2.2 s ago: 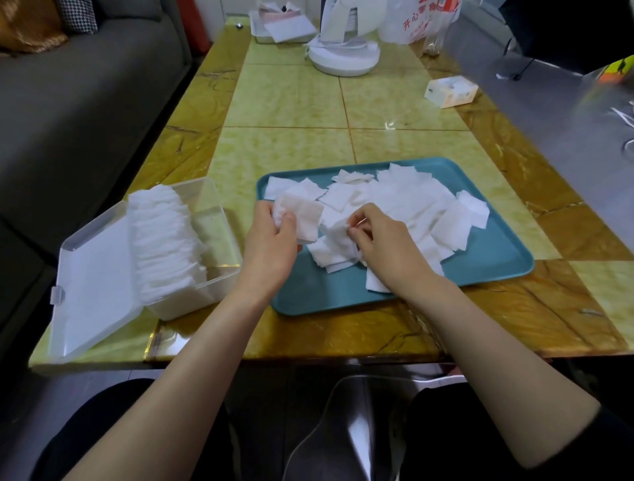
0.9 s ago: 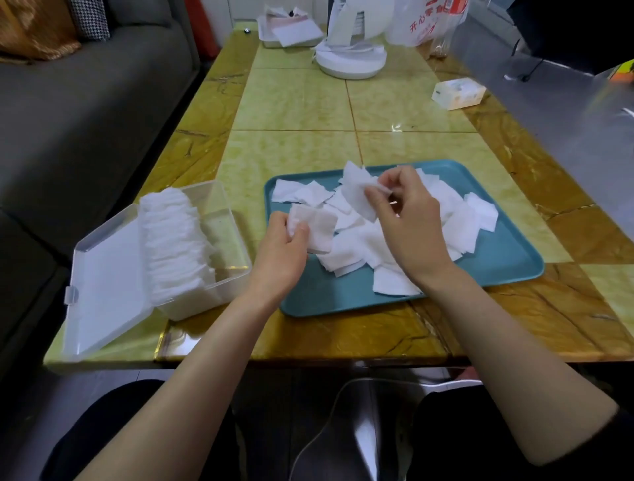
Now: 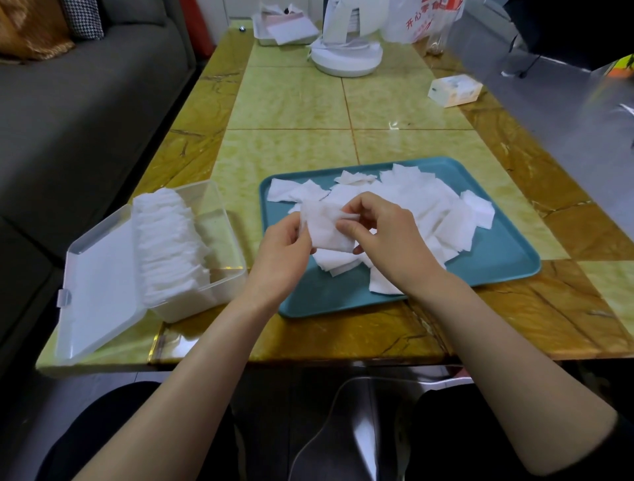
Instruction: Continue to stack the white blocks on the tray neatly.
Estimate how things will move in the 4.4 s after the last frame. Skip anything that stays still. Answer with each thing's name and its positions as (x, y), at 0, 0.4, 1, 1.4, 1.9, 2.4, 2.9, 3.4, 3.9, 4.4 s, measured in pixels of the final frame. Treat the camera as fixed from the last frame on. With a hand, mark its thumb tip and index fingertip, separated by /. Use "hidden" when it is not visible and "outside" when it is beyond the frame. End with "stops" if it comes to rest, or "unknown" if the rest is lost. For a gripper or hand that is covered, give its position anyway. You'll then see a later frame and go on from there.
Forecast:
stack of white cotton pads: (325, 228) (323, 233) (306, 225) (295, 219) (311, 226) (325, 234) (322, 238) (326, 240) (328, 235) (324, 260)
white cotton pad: (335, 259) (335, 259) (340, 248) (341, 211) (341, 221) (342, 234) (341, 239) (343, 244) hidden hidden
left hand: (311, 223)/(327, 225) (338, 221)/(335, 233) (302, 216)/(306, 218) (288, 219)/(294, 209) (306, 217)/(309, 236) (317, 226)/(336, 241) (315, 225)/(324, 242) (316, 227)/(333, 241) (330, 233)/(330, 235) (314, 265)/(320, 249)
right hand: (338, 220)/(340, 218) (330, 225)/(338, 223) (335, 245)/(333, 240) (346, 204)/(359, 222) (347, 206)/(347, 208) (341, 216)/(344, 215) (348, 212)/(342, 217) (337, 224)/(343, 228) (332, 244)/(337, 212) (341, 263)/(320, 224)

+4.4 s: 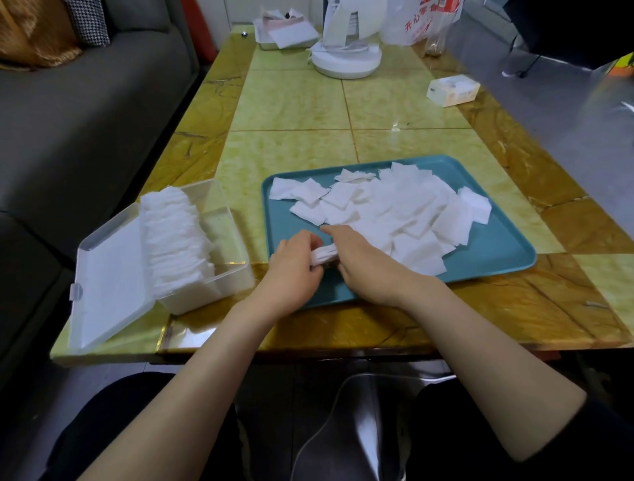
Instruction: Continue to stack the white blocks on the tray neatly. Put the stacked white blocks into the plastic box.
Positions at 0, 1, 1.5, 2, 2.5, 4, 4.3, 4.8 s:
stack of white cotton pads: (324, 255) (212, 228) (205, 265) (211, 279) (230, 262) stops
left hand: (315, 260)/(320, 245) (224, 269)/(202, 243) (203, 273)/(196, 237) (204, 269)/(202, 241) (233, 256)/(233, 234) (329, 239)/(319, 253) (323, 239)/(311, 254) (324, 245)/(318, 260)
right hand: (340, 257)/(320, 220) (227, 225)/(226, 216) (220, 255)/(212, 251) (214, 259)/(219, 265) (299, 222)/(293, 207) (381, 253)/(376, 247) (379, 272)/(370, 264) (333, 249)/(338, 230)

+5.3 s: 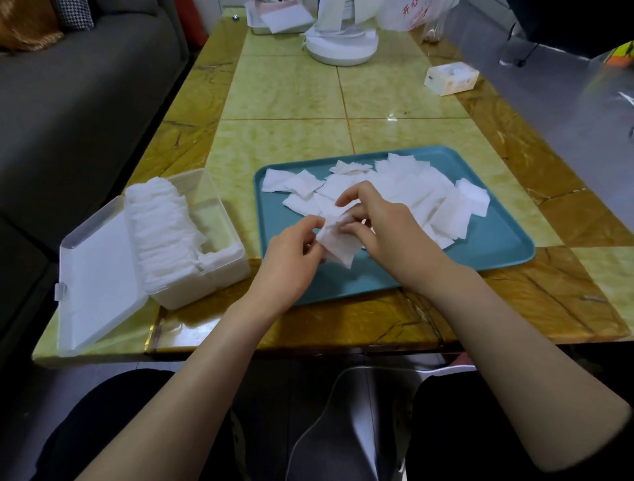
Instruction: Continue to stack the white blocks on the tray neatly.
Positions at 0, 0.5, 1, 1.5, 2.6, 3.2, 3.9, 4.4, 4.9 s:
stack of white cotton pads: (338, 243) (347, 247) (330, 242) (329, 242) (312, 229) (312, 217) (313, 221) (312, 220) (317, 210)
white cotton pad: hidden hidden hidden hidden (359, 217) (315, 200) (316, 209) (314, 217) (318, 201)
left hand: (328, 235)/(335, 225) (330, 236)/(348, 233) (333, 230)/(319, 245) (329, 228)/(315, 238) (311, 215)/(297, 231) (303, 212)/(308, 196) (317, 197)/(326, 198) (314, 222)/(331, 203) (309, 212)/(318, 211)
right hand: (342, 222)/(336, 208) (339, 230)/(335, 200) (361, 204)/(364, 194) (390, 206)/(393, 202) (359, 212)/(355, 208) (338, 189)/(322, 196) (334, 209)/(331, 213) (343, 213)/(323, 199) (317, 215)/(338, 193)

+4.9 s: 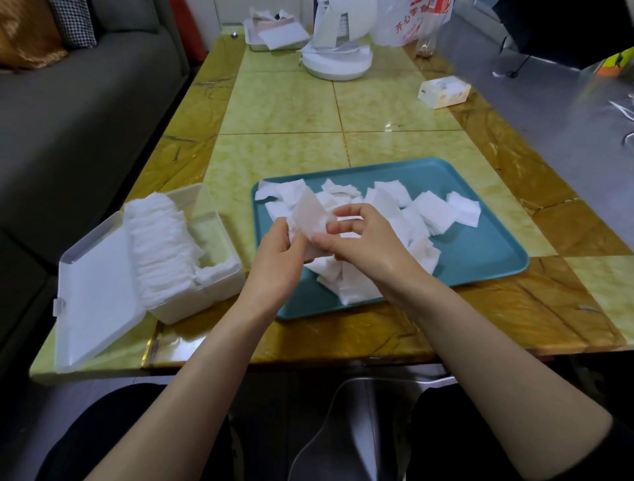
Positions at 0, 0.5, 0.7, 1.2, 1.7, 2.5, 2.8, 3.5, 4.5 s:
stack of white cotton pads: (311, 223) (311, 224) (310, 224) (311, 225) (297, 228) (292, 224) (297, 224) (309, 221) (319, 241)
white cotton pad: hidden hidden hidden hidden (341, 243) (318, 229) (330, 234) (328, 253) (330, 249)
left hand: (304, 226)/(313, 224) (284, 220)/(306, 210) (283, 222)/(306, 209) (291, 217)/(315, 213) (300, 221)/(304, 213) (295, 213)/(303, 230) (295, 214)/(309, 229) (314, 215)/(327, 216) (306, 232)/(329, 230)
right hand: (311, 229)/(332, 207) (321, 233)/(337, 202) (326, 222)/(334, 199) (325, 224)/(336, 211) (339, 256)/(344, 227) (331, 207)/(330, 214) (339, 213)/(344, 219) (324, 221)/(334, 229) (333, 230)/(330, 225)

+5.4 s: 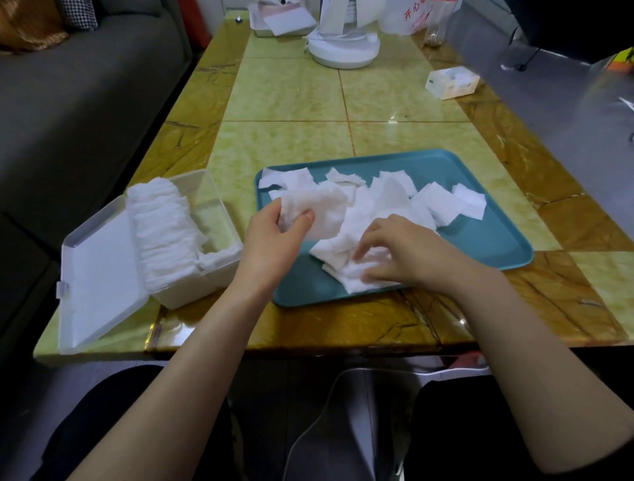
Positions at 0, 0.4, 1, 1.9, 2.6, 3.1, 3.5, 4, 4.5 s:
stack of white cotton pads: (313, 212) (304, 211) (326, 225) (310, 209) (309, 211) (317, 214) (335, 229) (312, 217) (299, 213)
white cotton pad: (369, 260) (356, 228) (342, 235) hidden hidden hidden hidden hidden hidden
white cotton pad: hidden hidden hidden (359, 252) (361, 226) (346, 224) (344, 234) hidden hidden
left hand: (314, 206)/(310, 211) (301, 206)/(307, 202) (327, 222)/(334, 231) (306, 206)/(312, 200) (307, 208)/(311, 204) (329, 214)/(337, 214) (320, 229)/(345, 228) (322, 213)/(310, 216) (301, 210)/(301, 205)
right hand: (357, 272)/(351, 258) (362, 207)/(362, 206) (342, 222)/(342, 203) (359, 255)/(352, 240) (353, 204)/(362, 209) (353, 199)/(354, 186) (340, 209)/(340, 209) (350, 220)/(347, 213) (338, 226)/(335, 223)

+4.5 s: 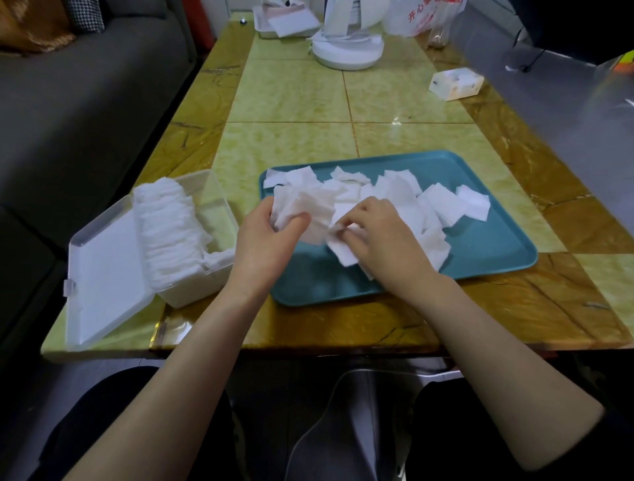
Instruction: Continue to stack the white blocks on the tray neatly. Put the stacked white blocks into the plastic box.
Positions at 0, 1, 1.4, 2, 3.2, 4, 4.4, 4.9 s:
stack of white cotton pads: (303, 213) (306, 216) (315, 217) (317, 228) (309, 228) (204, 231) (202, 252) (206, 251)
white cotton pad: (345, 246) (376, 202) (366, 207) (370, 184) hidden hidden hidden hidden
left hand: (306, 210)/(306, 206) (304, 211)/(311, 202) (308, 208)/(318, 205) (311, 218)/(320, 227) (300, 240)/(300, 209) (216, 260)/(216, 247) (213, 258)/(207, 246) (215, 254)/(199, 236)
right hand: (342, 226)/(338, 224) (397, 174)/(392, 185) (383, 187)/(379, 190) (386, 163)/(378, 171) (313, 241)/(297, 202) (224, 230)/(211, 215) (210, 241)/(214, 241) (210, 242)/(204, 233)

